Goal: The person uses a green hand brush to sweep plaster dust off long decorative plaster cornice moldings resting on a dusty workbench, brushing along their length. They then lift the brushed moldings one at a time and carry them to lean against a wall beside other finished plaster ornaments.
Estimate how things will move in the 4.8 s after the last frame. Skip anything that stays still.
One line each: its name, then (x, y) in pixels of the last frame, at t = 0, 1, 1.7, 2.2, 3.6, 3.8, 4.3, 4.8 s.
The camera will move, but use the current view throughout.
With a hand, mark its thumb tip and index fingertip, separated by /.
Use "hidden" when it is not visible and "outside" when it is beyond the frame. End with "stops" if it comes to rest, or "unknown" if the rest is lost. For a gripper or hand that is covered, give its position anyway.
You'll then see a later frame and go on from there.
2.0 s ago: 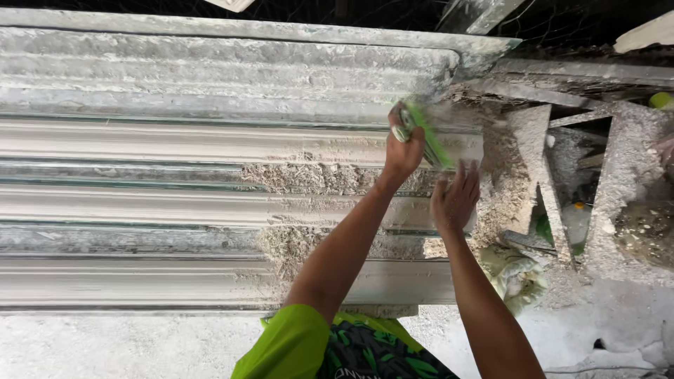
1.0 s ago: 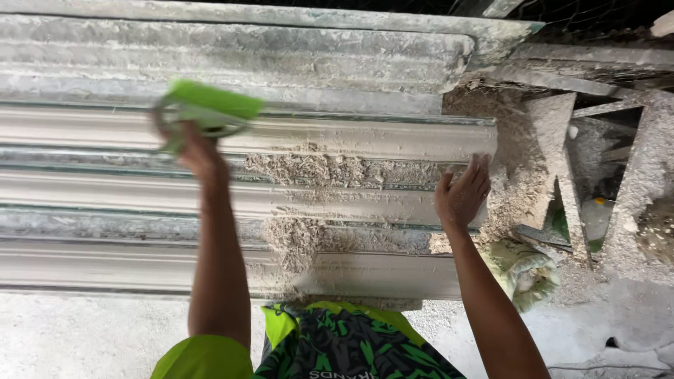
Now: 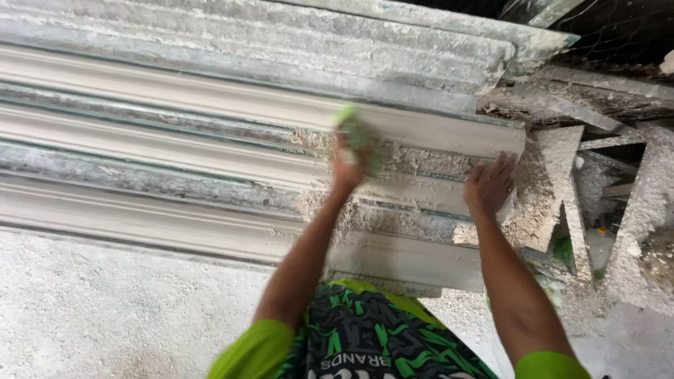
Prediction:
green hand brush: (356, 140) (263, 134) (249, 131) (359, 142) (399, 96) (297, 88) (449, 98) (527, 127)
left hand: (351, 128)/(337, 102) (258, 136)/(237, 114) (255, 132)/(232, 111) (348, 148)/(344, 110) (384, 90)/(374, 62) (299, 76)/(269, 59) (432, 95)/(416, 70) (532, 119)/(498, 90)
right hand: (483, 158)/(507, 146) (413, 164)/(423, 141) (456, 191)/(475, 171) (473, 167)/(492, 153) (488, 175)/(514, 163) (484, 177)/(510, 166) (482, 180)/(511, 166) (471, 181)/(513, 167)

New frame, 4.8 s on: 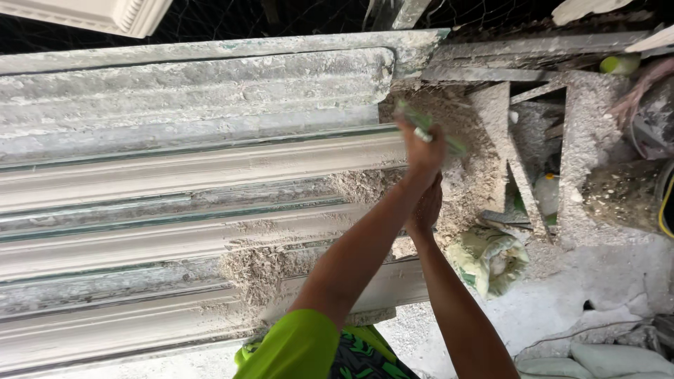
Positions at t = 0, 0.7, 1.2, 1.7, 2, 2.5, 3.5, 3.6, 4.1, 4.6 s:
green hand brush: (430, 127) (463, 135) (62, 237) (261, 216) (87, 284) (166, 271) (151, 347) (239, 338) (139, 378) (324, 343)
left hand: (433, 117)/(391, 95) (457, 104)/(417, 77) (63, 247)/(14, 233) (264, 227)/(242, 198) (132, 269)/(93, 251) (178, 278)/(152, 262) (160, 353)/(111, 353) (251, 346)/(214, 333) (163, 374)/(115, 366) (313, 356)/(297, 328)
right hand: (400, 184)/(435, 161) (411, 179)/(438, 159) (415, 167)/(424, 149) (333, 210)/(337, 191) (360, 251)/(363, 233) (361, 292)/(371, 275) (342, 313)/(340, 314) (354, 310)/(344, 305) (396, 299)/(385, 297) (424, 284)/(412, 273)

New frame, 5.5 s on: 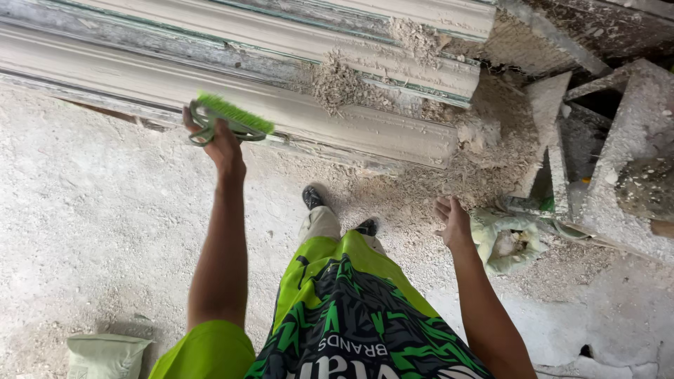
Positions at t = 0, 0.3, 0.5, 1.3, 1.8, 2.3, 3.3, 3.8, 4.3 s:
green hand brush: (229, 119) (424, 181) (371, 151) (241, 75) (371, 127) (429, 139) (394, 134) (454, 180) (303, 91)
left hand: (233, 110)/(203, 90) (410, 176)/(410, 145) (361, 159)/(363, 116) (233, 77)/(214, 56) (361, 123)/(361, 90) (429, 128)/(424, 99) (388, 154)/(385, 117) (439, 183)/(442, 147) (297, 61)/(271, 48)
right hand: (451, 191)/(439, 193) (452, 176)/(429, 174) (474, 177)/(462, 179) (421, 119)/(429, 104) (433, 120)/(453, 107) (465, 128)/(448, 131) (477, 157)/(474, 156) (473, 150)/(448, 154) (477, 135)/(463, 135)

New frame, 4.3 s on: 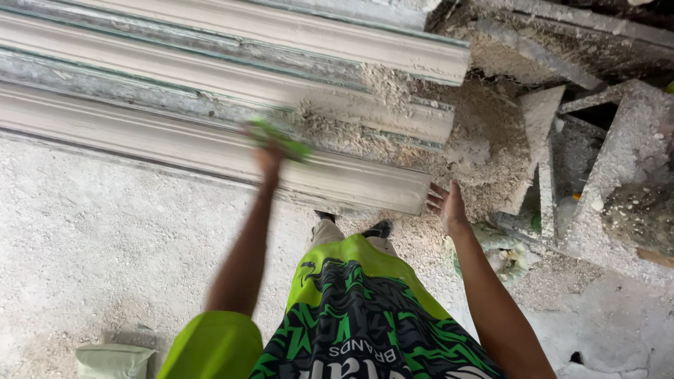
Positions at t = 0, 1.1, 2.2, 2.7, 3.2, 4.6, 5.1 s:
green hand brush: (276, 140) (324, 139) (440, 174) (243, 114) (397, 158) (424, 130) (410, 115)
left hand: (267, 112)/(241, 100) (313, 145)/(307, 114) (443, 173)/(444, 140) (250, 102)/(229, 84) (398, 152)/(401, 140) (419, 123)/(421, 86) (411, 97)/(391, 80)
right hand: (455, 173)/(444, 168) (459, 150)/(441, 149) (465, 144)/(456, 145) (453, 163)/(441, 171) (450, 152)/(420, 159) (481, 128)/(475, 130) (465, 112)/(455, 121)

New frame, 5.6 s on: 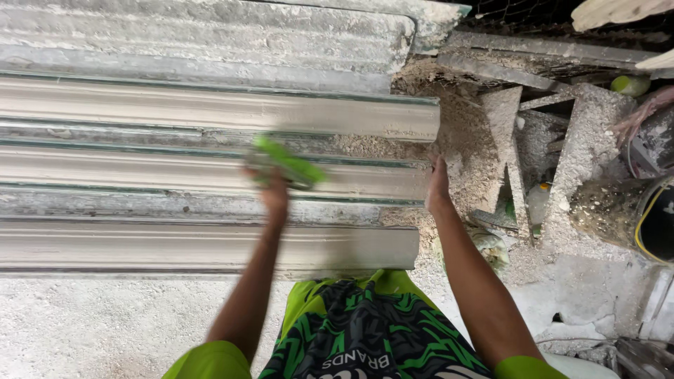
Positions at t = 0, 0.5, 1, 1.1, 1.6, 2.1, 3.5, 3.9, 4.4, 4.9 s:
green hand brush: (284, 164) (311, 149) (427, 177) (404, 170) (446, 149) (344, 147) (428, 239) (381, 274) (232, 288) (71, 336)
left hand: (285, 156)/(258, 140) (298, 154)/(285, 128) (424, 179)/(413, 143) (392, 169)/(382, 136) (442, 157)/(439, 122) (345, 144)/(315, 125) (423, 241)/(420, 210) (367, 282)/(365, 260) (222, 297)/(219, 282) (66, 349)/(63, 333)
right hand: (442, 150)/(430, 147) (455, 148)/(447, 149) (461, 143)/(446, 143) (464, 142)/(457, 141) (462, 116)/(457, 115) (460, 155)/(443, 156) (472, 206)/(462, 198) (409, 226)/(389, 228) (258, 250)/(241, 250) (95, 266)/(92, 280)

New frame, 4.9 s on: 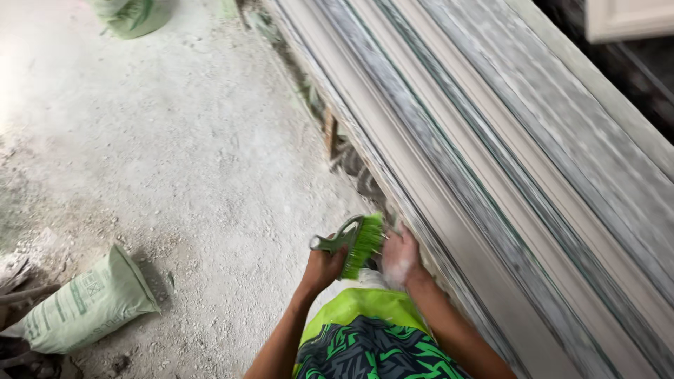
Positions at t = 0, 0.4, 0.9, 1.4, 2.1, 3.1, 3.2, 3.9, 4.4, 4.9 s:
green hand brush: (356, 244) (321, 167) (255, 117) (306, 25) outside hidden hidden hidden hidden outside
long plaster cornice molding: (527, 147) (527, 147) (527, 147) (527, 147) (527, 147) (527, 147) (403, 5) (399, 14) (408, 21) (424, 47)
left hand: (347, 248)/(349, 235) (301, 160)/(300, 155) (240, 93)/(237, 99) outside outside outside outside outside outside outside
right hand: (399, 224)/(374, 224) (341, 137)/(319, 146) (262, 80)/(267, 66) (313, 5)/(318, 15) outside (380, 18)/(374, 17) (379, 21)/(374, 20) (384, 29)/(378, 42) (390, 30)/(379, 53) (391, 16)/(387, 34)

